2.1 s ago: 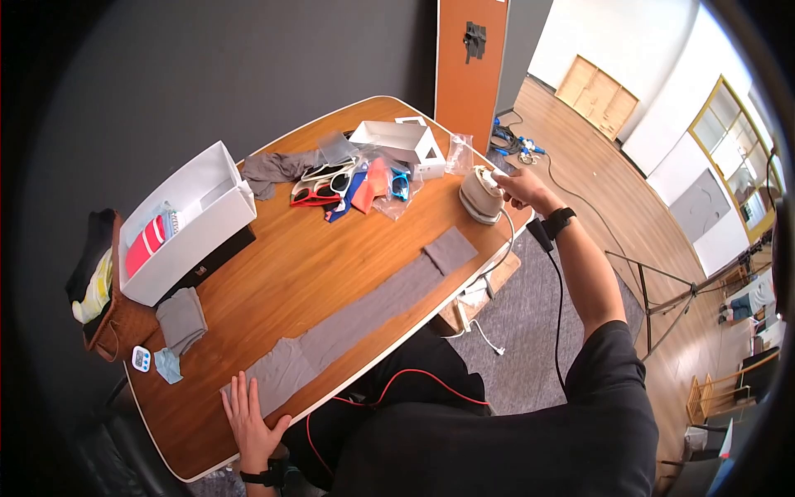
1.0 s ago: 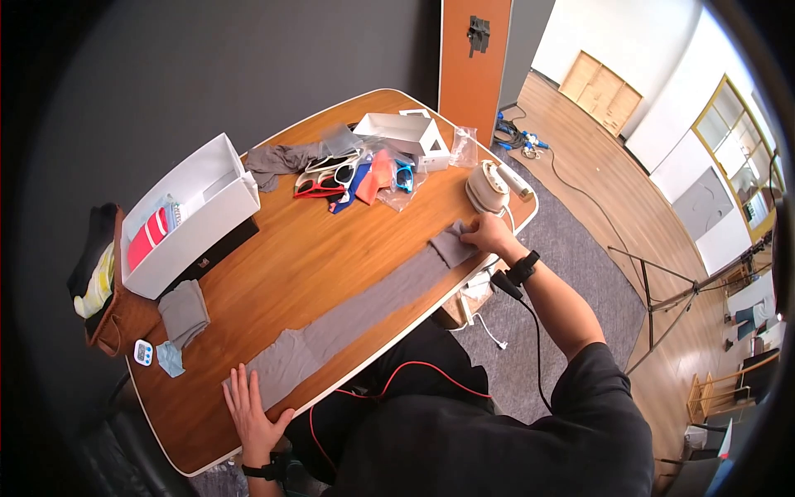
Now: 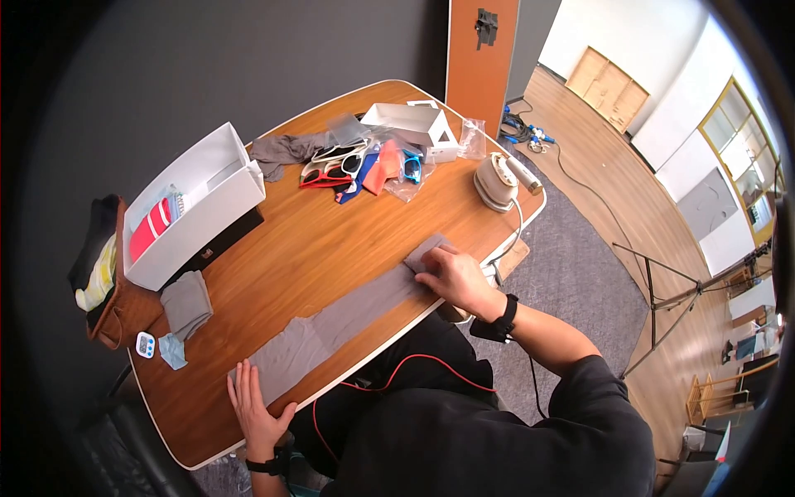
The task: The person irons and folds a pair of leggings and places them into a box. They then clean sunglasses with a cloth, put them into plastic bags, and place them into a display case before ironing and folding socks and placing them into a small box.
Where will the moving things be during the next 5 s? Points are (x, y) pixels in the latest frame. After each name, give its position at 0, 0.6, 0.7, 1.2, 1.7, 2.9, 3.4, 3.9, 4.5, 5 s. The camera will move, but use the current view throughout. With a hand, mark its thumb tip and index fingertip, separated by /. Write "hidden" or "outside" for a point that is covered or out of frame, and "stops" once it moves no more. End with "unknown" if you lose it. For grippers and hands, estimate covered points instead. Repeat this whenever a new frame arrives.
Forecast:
small beige handheld iron: (498, 180) (498, 180) (498, 180) (498, 180) (498, 180) (497, 181) (403, 258) (342, 312) (366, 292) (391, 275)
right hand: (422, 276)/(429, 260) (417, 272)/(428, 255) (419, 268)/(430, 254) (464, 265)/(458, 251) (446, 269)/(442, 260) (510, 176)/(515, 180) (432, 254)/(431, 270) (345, 322)/(360, 333) (371, 298)/(386, 312) (398, 279)/(411, 294)

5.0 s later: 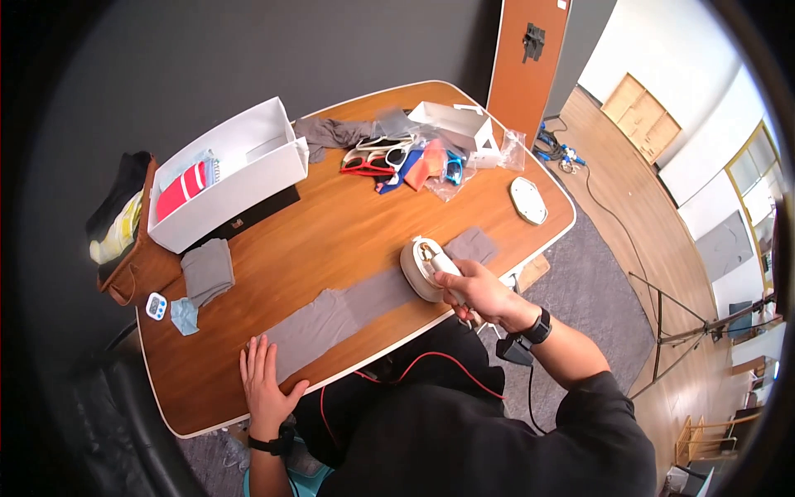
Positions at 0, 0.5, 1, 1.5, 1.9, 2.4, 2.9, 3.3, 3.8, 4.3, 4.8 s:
gray leggings: (378, 294) (378, 294) (378, 294) (378, 294) (378, 296) (381, 291) (361, 301) (364, 300) (362, 301) (369, 298) (376, 295)
small beige handheld iron: (429, 268) (436, 268) (519, 208) (532, 195) stops
right hand: (435, 273)/(444, 289) (443, 277)/(447, 285) (535, 208)/(540, 224) (545, 186)/(555, 193) (478, 241)/(491, 229) (485, 231)/(493, 235) (419, 266)/(434, 258) (423, 278)/(438, 263) (437, 256)/(444, 253) (485, 244)/(487, 247) (507, 238)/(507, 239)

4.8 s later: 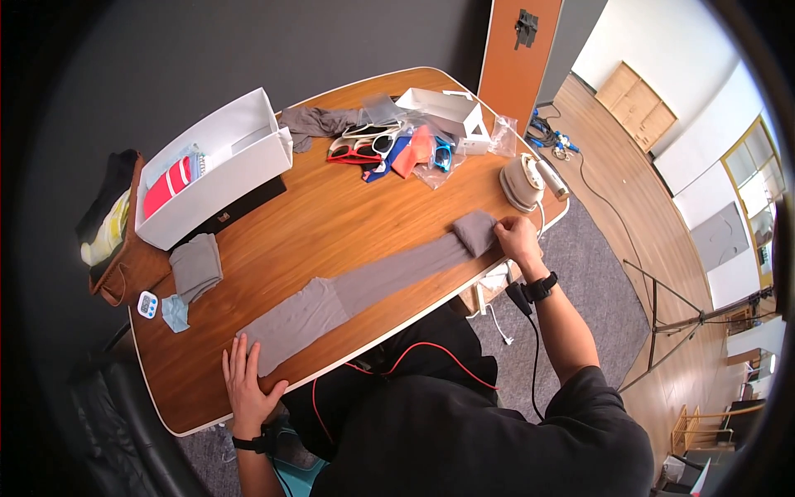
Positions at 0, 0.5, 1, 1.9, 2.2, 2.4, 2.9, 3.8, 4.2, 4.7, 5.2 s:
gray leggings: (364, 286) (362, 287) (361, 287) (355, 288) (358, 287) (355, 287) (348, 292) (336, 299) stops
right hand: (498, 226)/(498, 227) (462, 249)/(473, 240) (453, 253)/(465, 252) (443, 248)/(443, 212) (467, 228)/(487, 217) (462, 233)/(481, 227) (446, 236)/(460, 232) (416, 269)/(411, 244) (411, 256)/(409, 240) (400, 282)/(385, 252) (417, 273)/(408, 244)

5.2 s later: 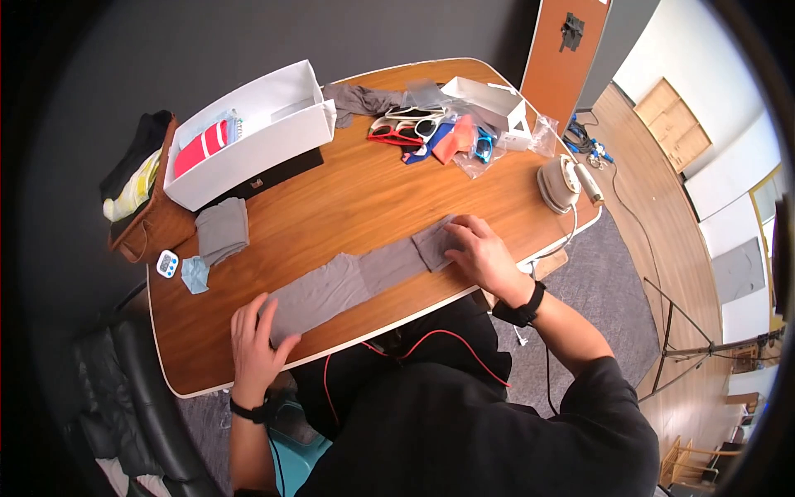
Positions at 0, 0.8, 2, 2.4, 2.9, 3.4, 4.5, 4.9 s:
gray leggings: (364, 276) (388, 269) (385, 265) (391, 263) (396, 263) (396, 263) (389, 265) (363, 269)
left hand: (297, 337)/(276, 302) (412, 236)/(406, 236) (425, 222)/(415, 221) (447, 218)/(434, 214) (448, 214)/(440, 211) (449, 206)/(439, 206) (391, 259)/(385, 242) (317, 341)/(292, 300)
right hand: (449, 260)/(443, 229) (448, 276)/(437, 256) (458, 267)/(448, 247) (459, 267)/(447, 247) (460, 269)/(447, 247) (459, 267)/(447, 248) (451, 254)/(441, 235) (407, 257)/(405, 217)

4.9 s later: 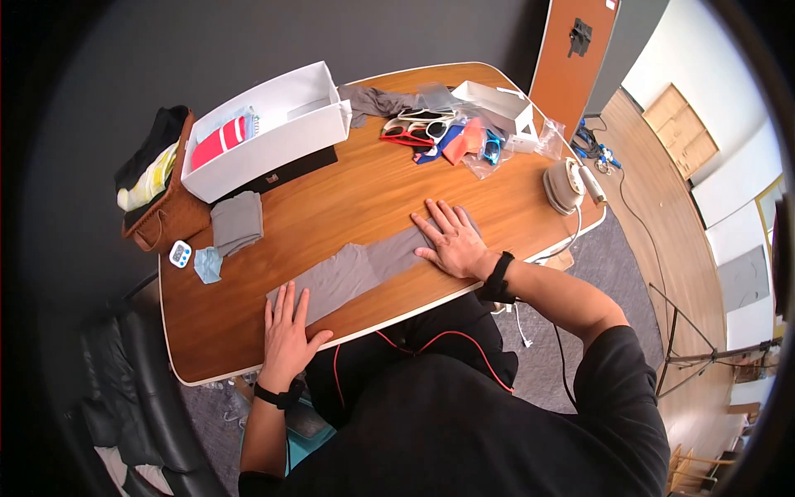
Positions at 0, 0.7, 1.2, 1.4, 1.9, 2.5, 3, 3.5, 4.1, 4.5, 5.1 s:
gray leggings: (373, 265) (408, 264) stops
small beige handheld iron: (568, 185) (568, 185) (568, 185) (568, 185) (567, 183) (439, 241) (456, 235) (414, 254) (406, 255) (370, 274) (488, 227)
left hand: (326, 331)/(304, 291) (364, 339)/(347, 288) (354, 347)/(339, 292) stops
right hand: (416, 252)/(415, 214) (473, 248)/(471, 213) (477, 250)/(477, 211) (516, 208)/(525, 177) (587, 171)/(581, 187) (448, 241)/(453, 256) (464, 230)/(470, 248) (420, 251)/(427, 265) (414, 260)/(423, 269) (375, 281)/(387, 288) (505, 245)/(508, 228)

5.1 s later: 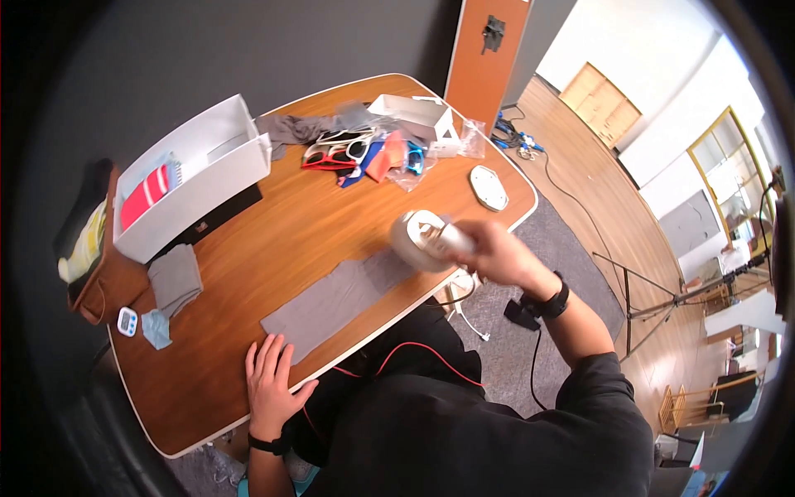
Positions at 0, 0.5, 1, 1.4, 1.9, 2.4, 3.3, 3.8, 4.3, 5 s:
gray leggings: (365, 280) (365, 280) (365, 280) (366, 278) (364, 277) (348, 288) (351, 289) (354, 286) (335, 302) (342, 295)
small beige handheld iron: (425, 241) (497, 179) stops
left hand: (313, 383)/(290, 349) (311, 380)/(290, 346) (311, 379)/(291, 346) (311, 379)/(291, 346) (310, 380)/(291, 346) (310, 379)/(290, 346) (313, 382)/(298, 348) (317, 381)/(301, 348) (317, 380)/(300, 347) (325, 377)/(306, 338)
right hand: (445, 256)/(445, 238) (508, 170)/(514, 182) (508, 157)/(519, 148) (444, 230)/(456, 224) (438, 227)/(449, 224) (385, 264)/(397, 249) (417, 250)/(430, 249) (414, 243)/(426, 240) (354, 301)/(362, 290) (382, 271)/(398, 268)

